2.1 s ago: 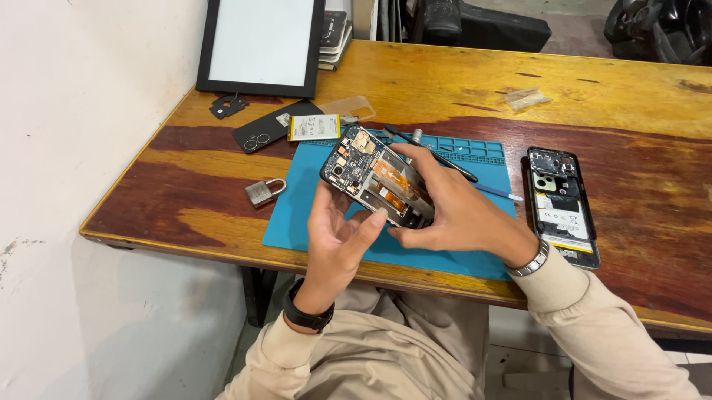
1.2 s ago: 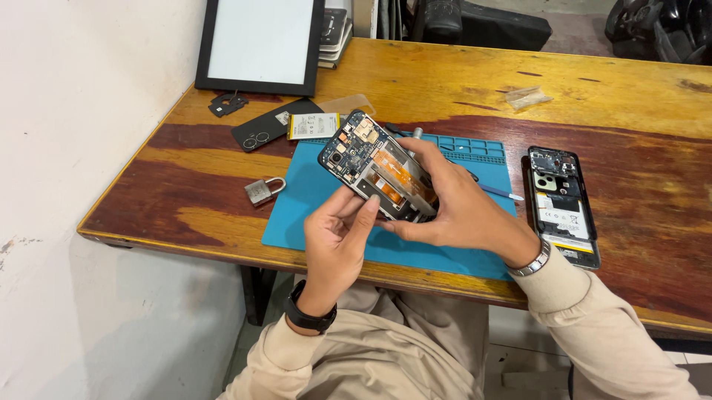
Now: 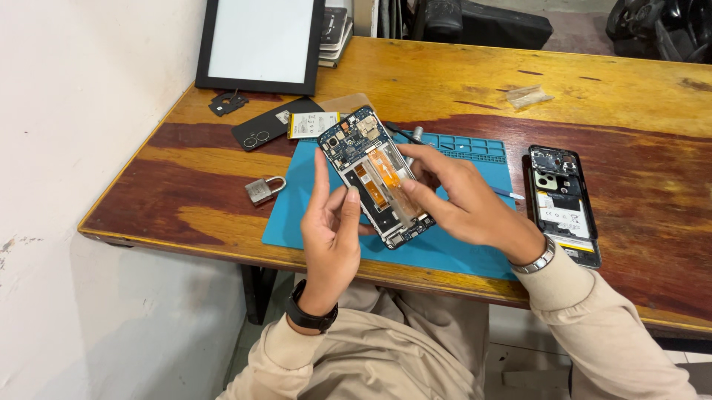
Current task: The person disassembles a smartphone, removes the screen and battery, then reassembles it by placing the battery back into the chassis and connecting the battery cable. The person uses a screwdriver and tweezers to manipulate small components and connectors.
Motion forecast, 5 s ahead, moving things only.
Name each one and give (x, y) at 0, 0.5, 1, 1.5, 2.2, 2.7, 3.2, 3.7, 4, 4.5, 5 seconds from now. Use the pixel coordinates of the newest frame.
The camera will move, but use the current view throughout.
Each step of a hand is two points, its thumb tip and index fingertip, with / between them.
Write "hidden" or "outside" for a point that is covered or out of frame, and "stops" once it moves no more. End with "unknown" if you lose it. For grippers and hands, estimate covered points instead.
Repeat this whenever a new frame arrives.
left hand: (355, 192)/(318, 149) (358, 193)/(320, 148) (359, 195)/(321, 147) (370, 199)/(322, 146) (373, 200)/(323, 149) (365, 195)/(318, 149) (363, 195)/(319, 149) (377, 201)/(318, 149) stops
right hand: (400, 194)/(396, 149) (390, 216)/(398, 149) (387, 224)/(397, 150) (384, 228)/(397, 147) (386, 232)/(396, 148) (384, 231)/(393, 145) (383, 232)/(393, 144) (383, 231)/(390, 146) (385, 230)/(391, 147) (383, 229)/(389, 144) (387, 220)/(372, 152)

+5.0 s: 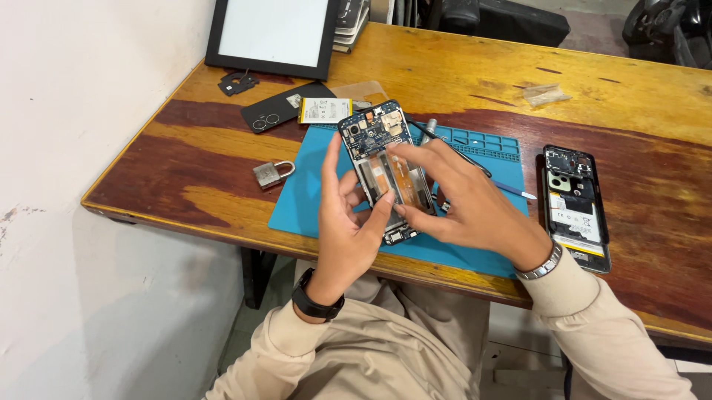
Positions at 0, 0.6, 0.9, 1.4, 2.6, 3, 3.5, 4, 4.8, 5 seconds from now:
opened smartphone chassis with exposed blue circuit board: (387, 171) (389, 171) (390, 174) (394, 178) (383, 187) (383, 189) (380, 192) stops
left hand: (391, 195)/(338, 134) (391, 197)/(346, 136) (393, 199)/(346, 135) (396, 201)/(353, 133) (376, 185)/(351, 148) (376, 186)/(352, 151) (369, 180)/(351, 158) stops
right hand: (402, 213)/(393, 143) (403, 205)/(384, 154) (402, 202)/(386, 154) (401, 195)/(393, 154) (399, 197)/(377, 162) (400, 201)/(379, 169) (398, 207)/(377, 174) stops

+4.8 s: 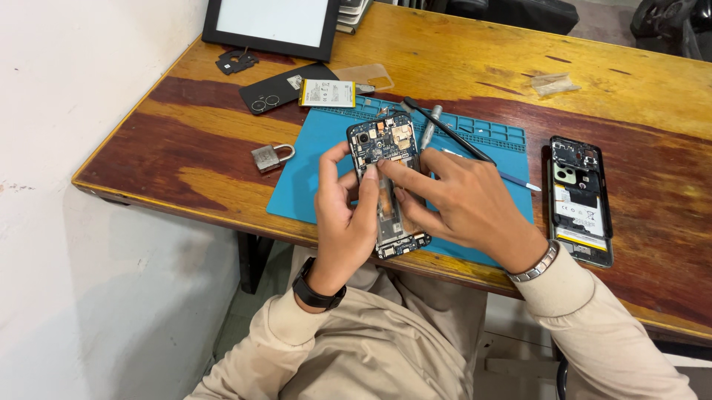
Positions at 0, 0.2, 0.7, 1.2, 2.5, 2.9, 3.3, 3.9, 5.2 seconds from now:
opened smartphone chassis with exposed blue circuit board: (388, 183) (388, 185) (389, 186) (388, 186) (392, 181) (379, 161) (369, 158) (363, 155) (384, 161)
left hand: (374, 171)/(360, 144) (373, 169)/(359, 145) (366, 172)/(362, 141) (371, 170)/(362, 140) (362, 165)/(362, 134) (349, 163)/(338, 129) (349, 162)/(340, 133) (350, 168)/(331, 134) (391, 188)/(376, 134)
right hand: (404, 198)/(383, 164) (404, 199)/(384, 166) (406, 199)/(385, 165) (402, 198)/(384, 165) (407, 197)/(391, 149) (388, 234)/(385, 152) (392, 236)/(367, 169) (400, 213)/(390, 191) (411, 227)/(379, 153)

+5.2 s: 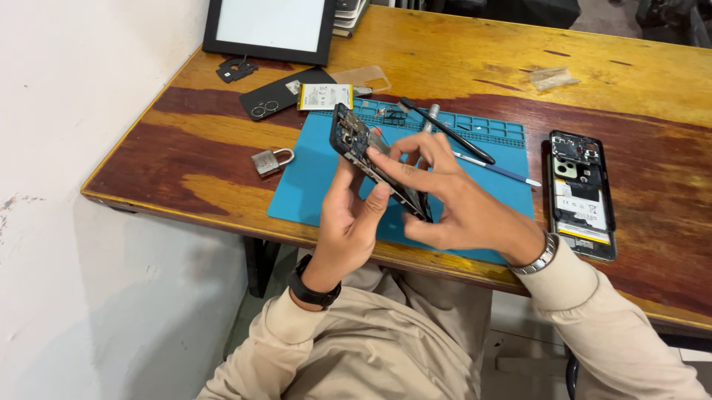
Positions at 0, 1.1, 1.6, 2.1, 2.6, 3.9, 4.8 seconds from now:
opened smartphone chassis with exposed blue circuit board: (378, 161) (306, 177) (293, 180) (300, 181) (310, 178) stops
white phone battery with yellow edges: (325, 97) (325, 97) (316, 103) (332, 82) (382, 114) (344, 169) (316, 169)
left hand: (387, 187)/(371, 135) (267, 175)/(295, 133) (256, 186)/(275, 143) (263, 181)/(281, 140) (294, 170)/(294, 133) (306, 170)/(289, 140) (293, 174)/(288, 139)
right hand: (408, 224)/(373, 153) (395, 124)/(397, 114) (330, 116)/(335, 86) (355, 72)/(358, 74) (402, 109)/(400, 109) (361, 154)/(375, 161) (335, 178)/(341, 170)

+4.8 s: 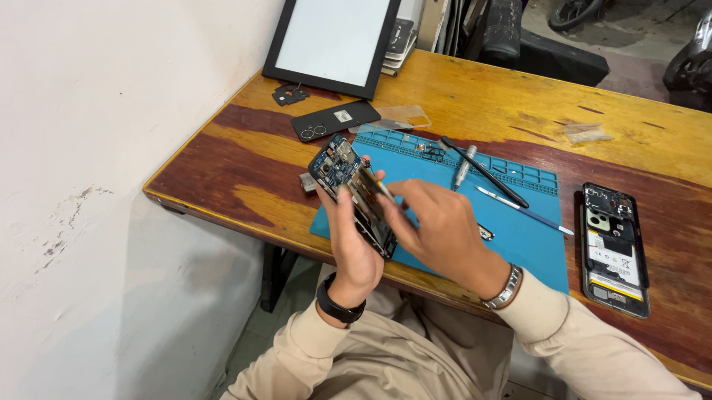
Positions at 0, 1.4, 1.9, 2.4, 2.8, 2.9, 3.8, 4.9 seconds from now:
opened smartphone chassis with exposed blue circuit board: (352, 196) (365, 200) stops
white phone battery with yellow edges: (382, 190) (425, 186) (388, 205) (381, 208) (383, 209) (384, 208) (381, 211) (381, 215)
left hand: (343, 191)/(339, 158) (316, 185)/(359, 154) (318, 182)/(364, 154) (321, 185)/(361, 160) (321, 184)/(363, 158) (321, 184)/(364, 157) (323, 185)/(363, 158) (335, 184)/(369, 160)
right hand: (385, 200)/(392, 192) (428, 160)/(424, 165) (394, 183)/(402, 167) (380, 190)/(381, 161) (385, 186)/(385, 162) (386, 186)/(388, 163) (381, 191)/(380, 162) (378, 203)/(383, 180)

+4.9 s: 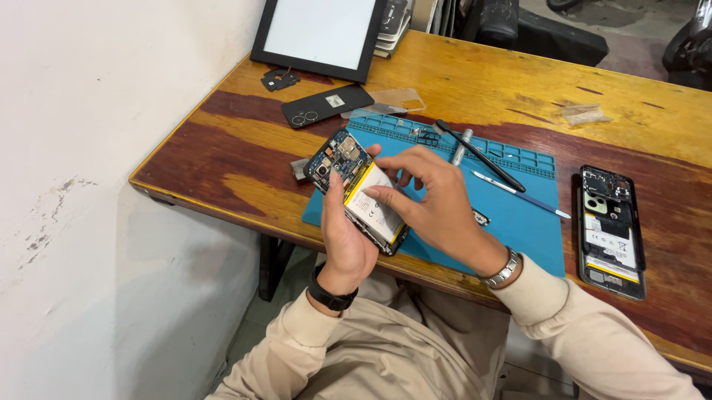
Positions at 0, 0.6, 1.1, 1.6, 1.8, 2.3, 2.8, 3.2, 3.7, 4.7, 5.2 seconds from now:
white phone battery with yellow edges: (375, 204) (377, 208) (374, 208) (399, 175) (444, 152) (404, 182) (370, 207) (374, 207) (384, 220) (375, 210) (372, 211)
left hand: (328, 174)/(363, 148) (325, 171)/(361, 149) (328, 169)/(349, 147) (325, 170)/(366, 145) (327, 171)/(355, 145) (334, 170)/(359, 146) (329, 171)/(368, 149) (340, 170)/(363, 146) (361, 178)/(359, 147) (371, 207)/(373, 151) (375, 204)/(373, 158)
right hand: (372, 193)/(378, 168) (366, 210)/(374, 181) (367, 204)/(376, 181) (404, 157)/(412, 158) (450, 133)/(445, 137) (387, 185)/(413, 154) (370, 189)/(378, 171) (364, 196)/(375, 160) (370, 208)/(386, 158) (379, 200)/(385, 168) (376, 202)/(370, 163)

